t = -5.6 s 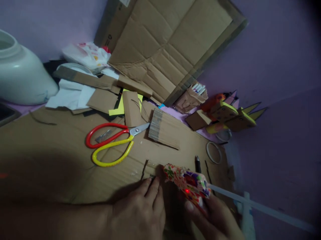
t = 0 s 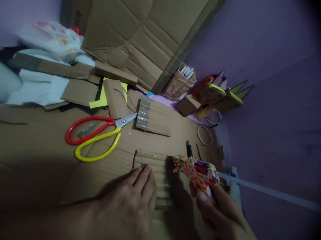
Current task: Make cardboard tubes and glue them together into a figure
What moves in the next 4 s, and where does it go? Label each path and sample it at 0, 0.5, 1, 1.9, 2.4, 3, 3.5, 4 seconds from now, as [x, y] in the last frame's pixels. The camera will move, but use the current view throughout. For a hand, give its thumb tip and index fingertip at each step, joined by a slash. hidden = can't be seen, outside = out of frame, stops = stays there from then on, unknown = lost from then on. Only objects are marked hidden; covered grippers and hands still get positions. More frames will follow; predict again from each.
floral hot glue gun: [198, 174] [203, 176] [207, 179] [203, 177] [191, 175] [217, 149] [201, 137] [199, 138]
left hand: [151, 203]/[157, 184] [150, 200]/[157, 184] [151, 201]/[157, 184] [151, 202]/[157, 184] [151, 202]/[157, 185] [148, 194]/[154, 183] [145, 192]/[150, 181] [149, 197]/[157, 186]
right hand: [198, 188]/[194, 177] [201, 189]/[197, 181] [208, 196]/[201, 182] [201, 192]/[197, 181] [188, 190]/[184, 178] [220, 159]/[217, 153] [207, 142]/[204, 137] [192, 218]/[197, 188]

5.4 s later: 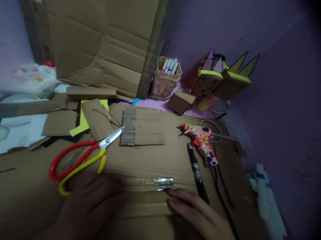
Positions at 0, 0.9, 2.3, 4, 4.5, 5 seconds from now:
creased cardboard tube piece: [146, 197] [146, 198] [150, 199] hidden [143, 227] [149, 208]
left hand: [114, 204]/[127, 196] [110, 197]/[122, 196] unknown
right hand: [181, 220]/[169, 203] [182, 200]/[174, 198] [177, 200]/[180, 205] unknown

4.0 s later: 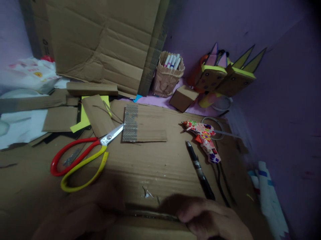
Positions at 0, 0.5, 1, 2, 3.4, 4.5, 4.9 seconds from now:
creased cardboard tube piece: hidden [145, 222] [152, 204] [155, 204] [185, 223] outside outside

